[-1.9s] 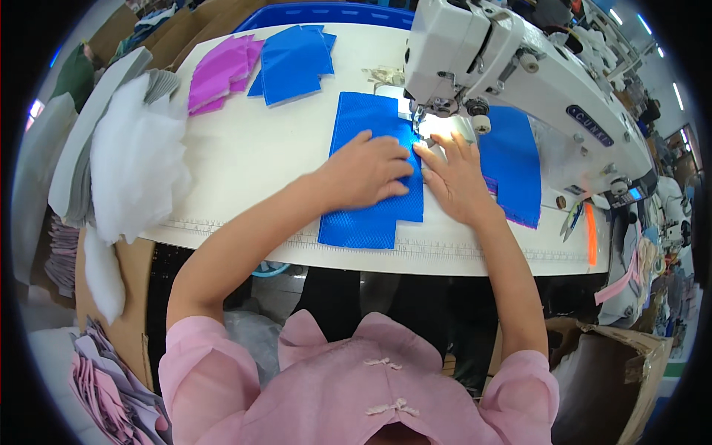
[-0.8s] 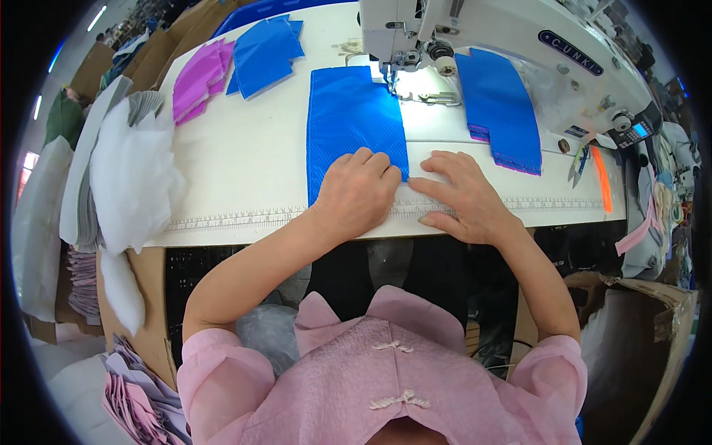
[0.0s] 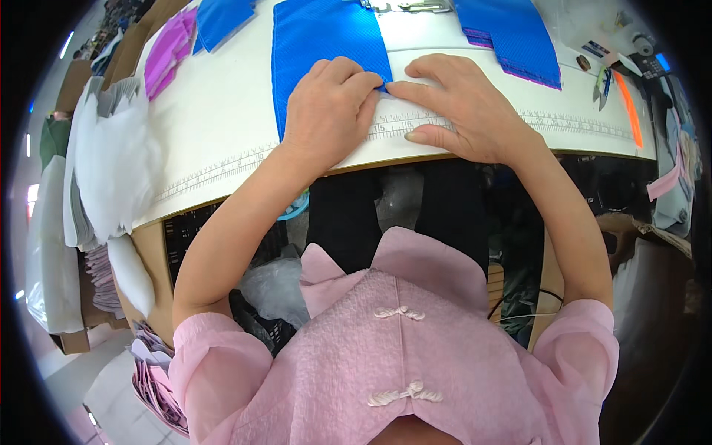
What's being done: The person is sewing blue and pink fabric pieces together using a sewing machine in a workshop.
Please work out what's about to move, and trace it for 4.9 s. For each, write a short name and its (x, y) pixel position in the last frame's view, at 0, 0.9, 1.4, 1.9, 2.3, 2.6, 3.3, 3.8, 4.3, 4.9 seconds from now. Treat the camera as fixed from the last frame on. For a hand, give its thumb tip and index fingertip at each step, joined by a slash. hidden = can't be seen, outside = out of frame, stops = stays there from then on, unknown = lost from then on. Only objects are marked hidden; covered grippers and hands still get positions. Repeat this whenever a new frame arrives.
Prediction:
blue padded fabric panel: (328, 56) (334, 57) (332, 56) (333, 55) (334, 59) (333, 55) (325, 23) outside outside outside
left hand: (373, 91)/(377, 80) (376, 94)/(383, 85) (378, 97)/(383, 92) (376, 103)/(383, 92) (377, 118)/(388, 102) (384, 129)/(391, 103) (379, 69)/(378, 61) (371, 24)/(364, 20) outside (95, 115)/(92, 107)
right hand: (410, 129)/(397, 87) (413, 135)/(403, 89) (430, 141)/(419, 98) (423, 145)/(409, 94) (422, 162)/(404, 96) (424, 165)/(406, 99) (404, 97)/(392, 55) (402, 65)/(393, 31) (424, 51)/(414, 27) (425, 53)/(412, 26)

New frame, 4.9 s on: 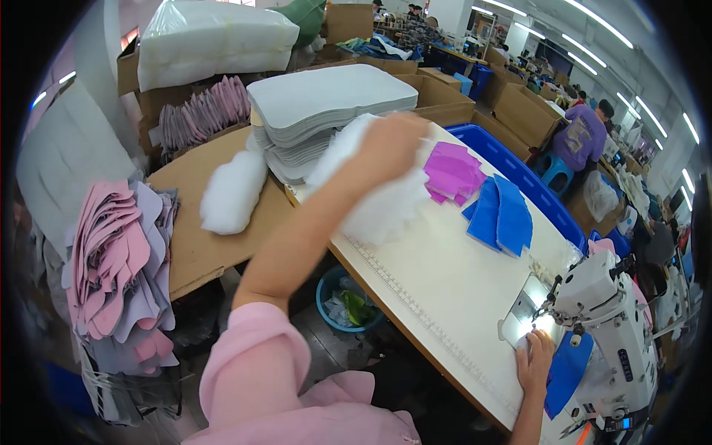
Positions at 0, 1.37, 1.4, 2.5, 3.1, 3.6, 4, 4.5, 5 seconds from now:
white batting sheet: (373, 184) (374, 93) (396, 128) (481, 354) (474, 346) (466, 355) (426, 349) hidden hidden
blue notched fabric panel: (568, 372) (568, 372) (568, 372) (561, 367) (565, 367) (528, 379) (480, 360) (478, 362) (472, 358)
left hand: (417, 148)/(422, 139) (352, 85)/(365, 92) (387, 125)/(397, 132) (480, 346)/(496, 319) (485, 344)/(502, 317) (493, 344)/(503, 329) (532, 309)/(515, 304) (509, 319)/(508, 314) (510, 312)/(506, 309)
right hand: (519, 353)/(530, 336) (384, 249)/(393, 216) (389, 259)/(399, 227) (562, 369)/(569, 367) (569, 370)/(568, 372) (508, 397)/(512, 395) (461, 389)/(463, 383) (484, 386)/(501, 368) (464, 395)/(488, 369)

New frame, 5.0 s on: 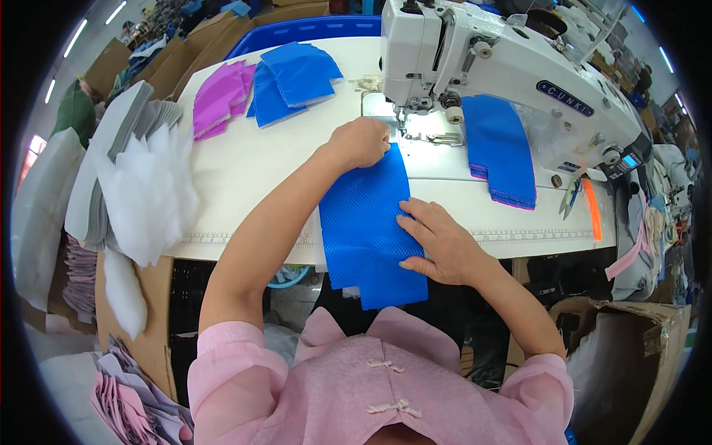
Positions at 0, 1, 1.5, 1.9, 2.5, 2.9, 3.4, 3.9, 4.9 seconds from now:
blue notched fabric panel: (370, 226) (373, 220) (375, 221) (369, 217) (369, 210) (371, 206) (377, 203) (382, 197) (381, 198)
left hand: (383, 145)/(379, 146) (381, 144)/(381, 142) (383, 144)/(382, 145) (392, 135)/(388, 136) (396, 130)/(391, 126) (395, 127)/(393, 128) (386, 122)/(385, 119) (393, 281)/(401, 258) (376, 255)/(393, 246)
right hand: (402, 264)/(402, 220) (411, 241)/(409, 199) (399, 204)/(403, 160) (398, 204)/(404, 160) (400, 193)/(407, 152) (402, 191)/(408, 151) (406, 172)/(405, 146) (430, 183)/(429, 174) (409, 267)/(408, 256)

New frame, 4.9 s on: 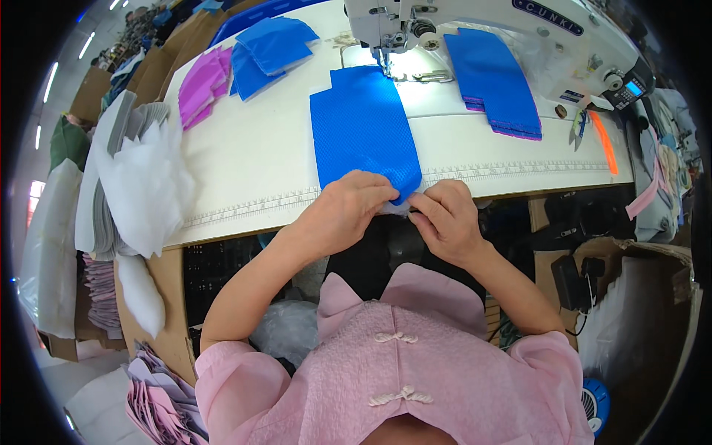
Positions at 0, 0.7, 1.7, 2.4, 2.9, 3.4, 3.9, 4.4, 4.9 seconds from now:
blue notched fabric panel: (363, 133) (358, 135) (359, 134) (359, 141) (357, 138) (363, 141) (367, 142) (360, 117) (351, 84)
left hand: (378, 205)/(394, 193) (365, 212)/(386, 203) (367, 215)/(387, 204) (363, 217)/(387, 207) (366, 218)/(385, 209) (406, 132)/(390, 95) unknown
right hand: (416, 214)/(412, 200) (418, 213)/(417, 205) (417, 228)/(411, 200) (421, 230)/(410, 204) (422, 237)/(407, 201) (427, 250)/(416, 207) (435, 255)/(423, 208) (434, 217)/(419, 177) (421, 165)/(409, 131)

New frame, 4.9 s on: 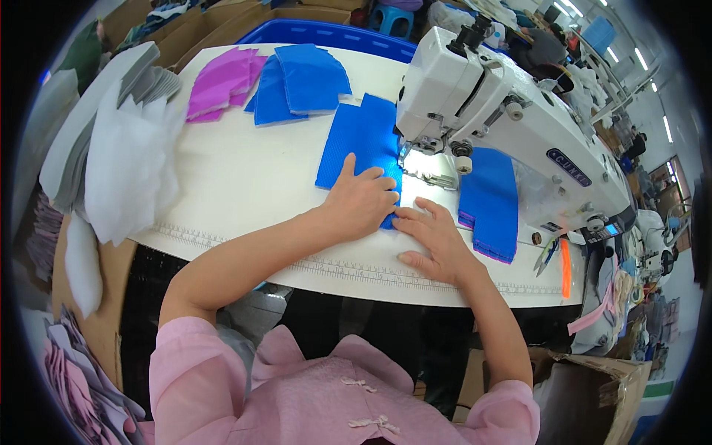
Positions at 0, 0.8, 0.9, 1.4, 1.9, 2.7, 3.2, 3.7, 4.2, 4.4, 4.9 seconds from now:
blue notched fabric panel: (363, 156) (371, 109) (373, 106) (350, 166) (326, 214) (340, 238) (334, 236) (333, 236) (336, 234) (346, 220) (351, 208)
left hand: (388, 209)/(389, 196) (386, 173)/(392, 167) (386, 166)/(393, 160) (350, 232)/(356, 226) (314, 247)/(280, 228) unknown
right hand: (399, 258)/(398, 222) (399, 221)/(407, 183) (402, 221)/(409, 188) (386, 208)/(374, 181) (378, 265)/(375, 254) (388, 258)/(389, 220) (375, 257)/(380, 216) (375, 258)/(382, 216) (383, 254)/(387, 216) (392, 238)/(398, 206) (398, 226)/(401, 195)

